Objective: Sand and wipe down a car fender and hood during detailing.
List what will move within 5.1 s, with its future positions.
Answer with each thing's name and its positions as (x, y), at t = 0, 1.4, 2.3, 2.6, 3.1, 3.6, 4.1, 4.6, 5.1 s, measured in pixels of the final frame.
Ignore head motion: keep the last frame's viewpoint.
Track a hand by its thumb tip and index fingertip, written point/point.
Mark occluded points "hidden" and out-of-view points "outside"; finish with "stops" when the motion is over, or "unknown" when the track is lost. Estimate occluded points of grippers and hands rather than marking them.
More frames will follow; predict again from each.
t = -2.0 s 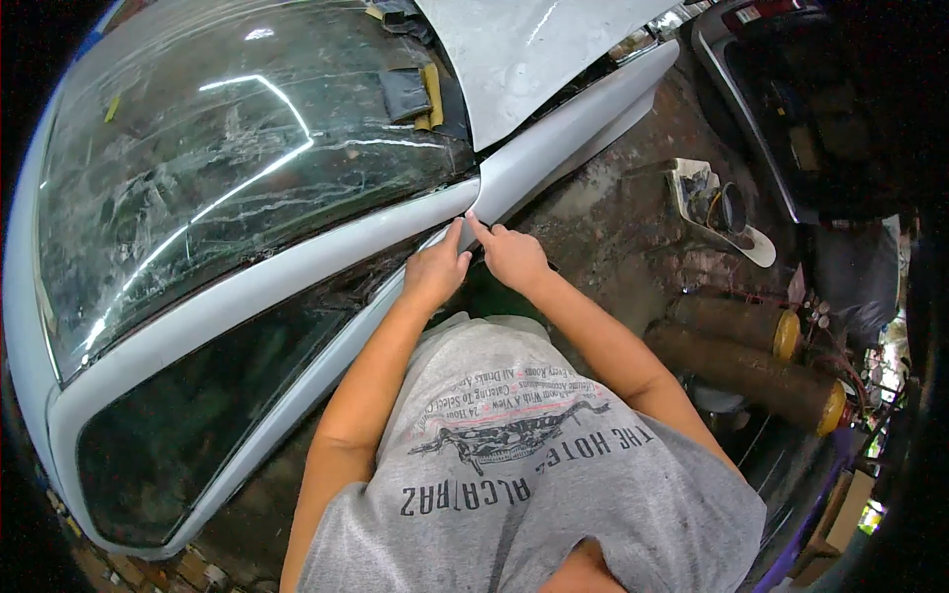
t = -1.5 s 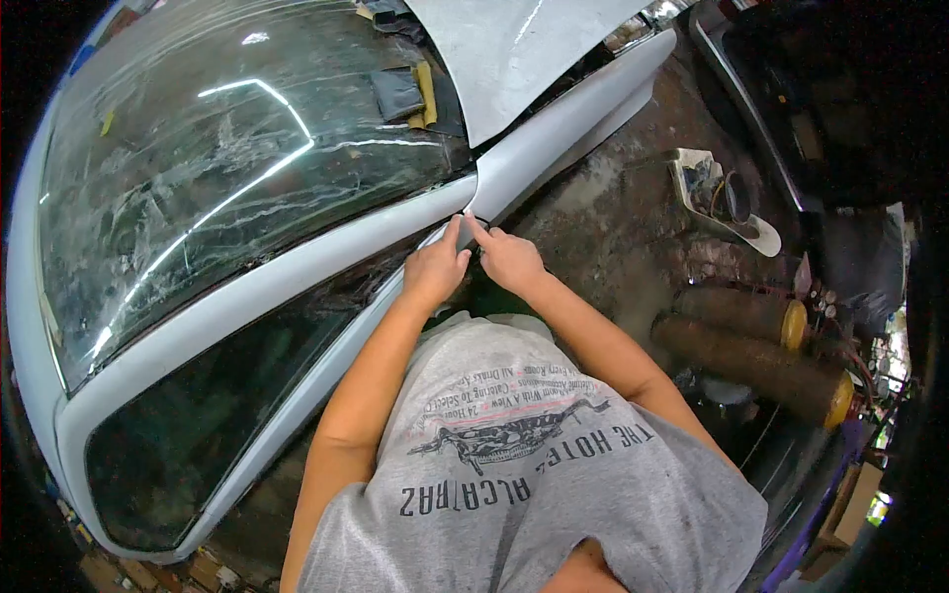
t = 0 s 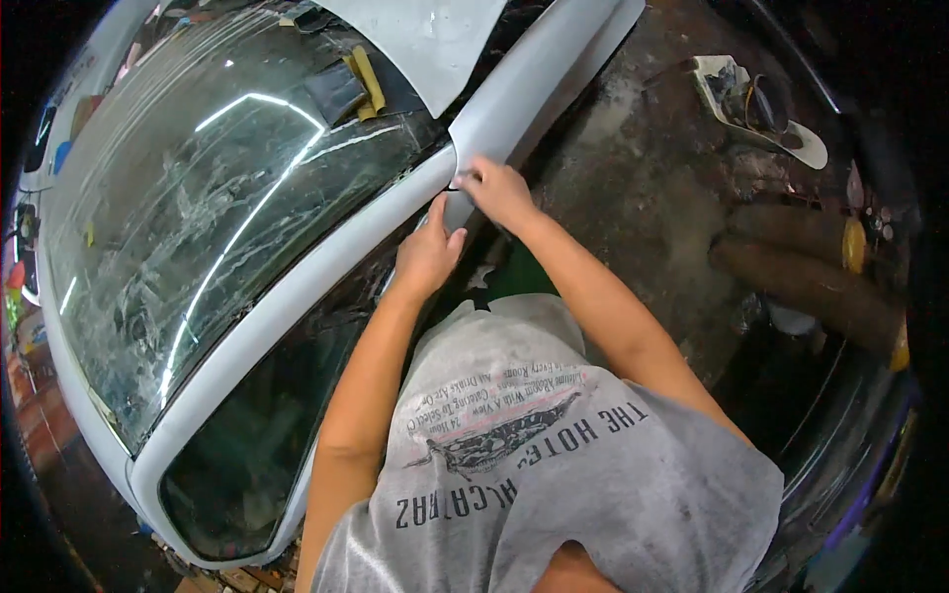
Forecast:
dark sandpaper sheet with yellow backing: (470, 178) (470, 187) (469, 183) (470, 170) (473, 186) (625, 256) (660, 354) (662, 348) hidden
yellow-green cloth: hidden hidden hidden hidden hidden hidden hidden (790, 124) (763, 113)
left hand: (461, 236)/(439, 200) (461, 236)/(440, 200) (461, 237)/(440, 201) (460, 236)/(439, 200) (461, 239)/(437, 198) (468, 230)/(447, 175) (449, 218)/(425, 181) (670, 158)/(664, 141) (746, 114)/(739, 107)
right hand: (458, 177)/(469, 172) (454, 191)/(467, 188) (457, 183)/(471, 177) (460, 172)/(471, 166) (465, 185)/(479, 181) (620, 248)/(630, 249) (664, 328)/(669, 332) (673, 330)/(676, 331) (725, 288)/(722, 289)

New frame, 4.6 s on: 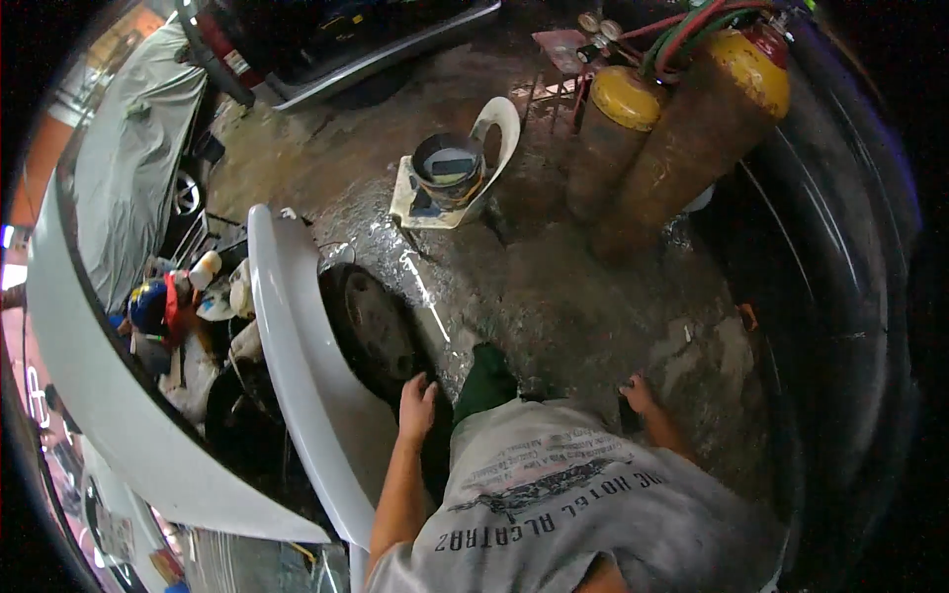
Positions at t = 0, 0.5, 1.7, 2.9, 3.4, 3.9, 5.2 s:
dark sandpaper sheet with yellow backing: (629, 409) hidden hidden (652, 328) (662, 366) (651, 353) (617, 393)
yellow-green cloth: (448, 178) (448, 177) (432, 137) (345, 554) (358, 534) (325, 477) (258, 264)
left hand: (433, 387)/(421, 376) (448, 196)/(442, 195) (411, 140)/(421, 137) (379, 541)/(364, 540) (392, 534)/(379, 526) (353, 480)/(327, 467) (261, 274)/(250, 272)
right hand: (620, 389)/(626, 382) (602, 332)/(605, 329) (628, 317)/(634, 312) (636, 326)/(636, 314) (657, 360)/(654, 348) (636, 345)/(637, 335) (618, 374)/(619, 368)

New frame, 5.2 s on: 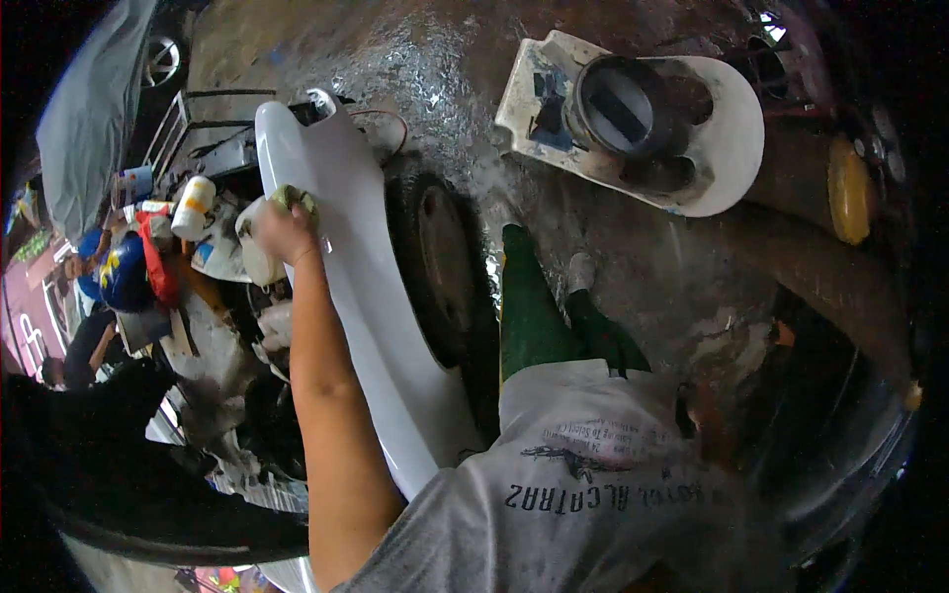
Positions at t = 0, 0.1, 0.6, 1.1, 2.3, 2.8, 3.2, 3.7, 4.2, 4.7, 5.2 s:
dark sandpaper sheet with yellow backing: (685, 411) (676, 416) (670, 404) (680, 319) hidden (550, 113) stops
yellow-green cloth: (292, 202) (287, 172) (290, 102) (325, 265) (318, 278) (320, 275) (322, 273) (323, 273) (304, 264) (270, 263) (256, 266)
left hand: (294, 202)/(275, 199) (289, 175)/(271, 174) (296, 107)/(275, 101) (342, 274)/(318, 258) (329, 284)/(309, 258) unknown
right hand: (694, 394)/(695, 385) (679, 395)/(684, 386) (672, 379)/(674, 375) (675, 293)/(682, 287) (606, 106)/(614, 98) (602, 87)/(596, 64) (431, 179)/(429, 175) (409, 266)/(399, 261) (454, 374)/(441, 361) (468, 375)/(458, 367) (457, 388)/(455, 364)

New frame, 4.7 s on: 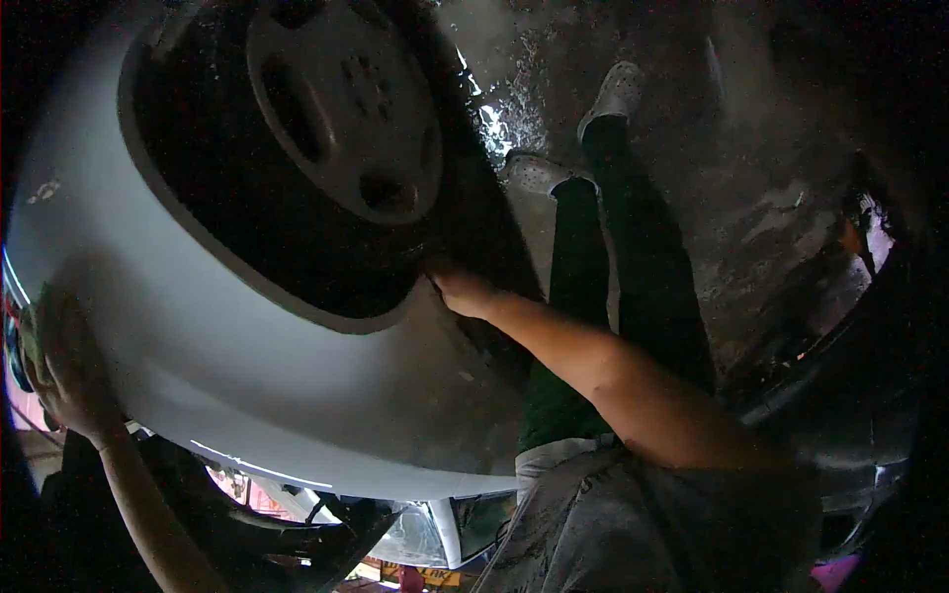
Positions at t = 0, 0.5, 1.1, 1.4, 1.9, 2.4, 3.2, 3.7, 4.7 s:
yellow-green cloth: (41, 329) (41, 337) (54, 315) (62, 306) (80, 324) (82, 308) (77, 261) (101, 265) (107, 313)
left hand: (62, 329)/(45, 305) (55, 341)/(43, 314) (61, 318)/(37, 306) (66, 323)/(40, 313) (83, 337)/(50, 327) (78, 324)/(44, 312) (74, 286)/(43, 287) (104, 294)/(67, 288) (109, 334)/(76, 317)
right hand: (438, 282)/(420, 270) (417, 325)/(405, 285) (290, 360)/(286, 282) (211, 301)/(213, 214) (115, 94)/(148, 69) (127, 68)/(170, 25) (283, 335)/(272, 262) unknown

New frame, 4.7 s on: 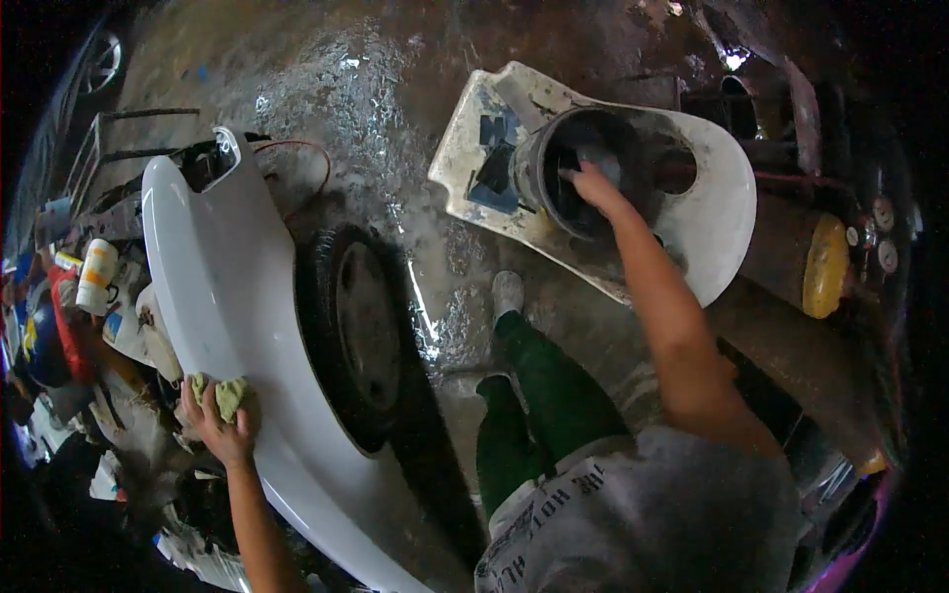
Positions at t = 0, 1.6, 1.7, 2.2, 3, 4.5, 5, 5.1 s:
dark sandpaper sheet with yellow backing: (571, 166) (475, 340) (467, 405) (418, 531) (418, 577) (410, 441) (386, 451) (384, 449)
yellow-green cloth: (222, 394) (488, 159) (488, 159) (488, 159) (488, 159) hidden hidden hidden
black rectangular sanding block: hidden (499, 338) (483, 401) (423, 544) (422, 591) hidden hidden hidden
left hand: (235, 408)/(208, 386) (450, 370)/(459, 339) (429, 435)/(442, 397) (395, 552)/(397, 524) outside/(399, 574) (287, 428)/(254, 414) (227, 373)/(206, 340) (217, 375)/(214, 350)
right hand: (561, 166)/(568, 161) (499, 361)/(515, 305) (484, 417)/(490, 371) (435, 550)/(412, 541) (432, 588)/outside (404, 458)/(406, 424) (387, 456)/(387, 442) (381, 458)/(382, 445)

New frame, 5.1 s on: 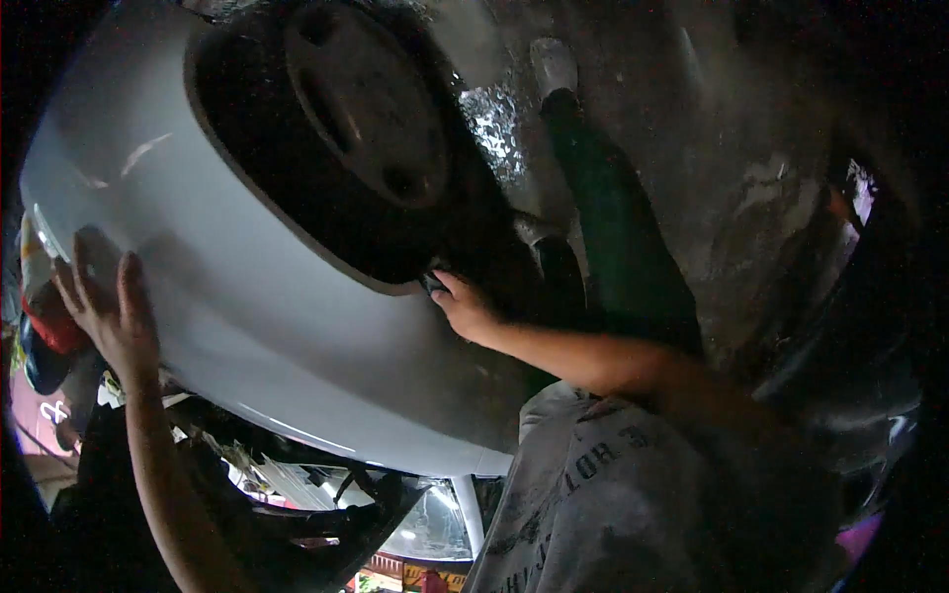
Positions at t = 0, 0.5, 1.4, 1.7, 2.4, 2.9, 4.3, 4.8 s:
dark sandpaper sheet with yellow backing: (434, 282) (423, 293) (453, 256) (404, 299) (432, 276) (450, 260) (351, 278) (273, 230)
left hand: (125, 271)/(97, 241) (116, 281)/(104, 252) (113, 266)/(111, 239) (115, 275)/(115, 247) (112, 283)/(100, 255) (116, 275)/(90, 246) (124, 275)/(87, 246) (120, 273)/(73, 250)
right hand: (429, 299)/(430, 278) (431, 296)/(433, 272) (445, 253)/(451, 239) (417, 308)/(416, 282) (434, 280)/(439, 262) (441, 257)/(444, 246) (349, 300)/(328, 265) (272, 248)/(255, 205)

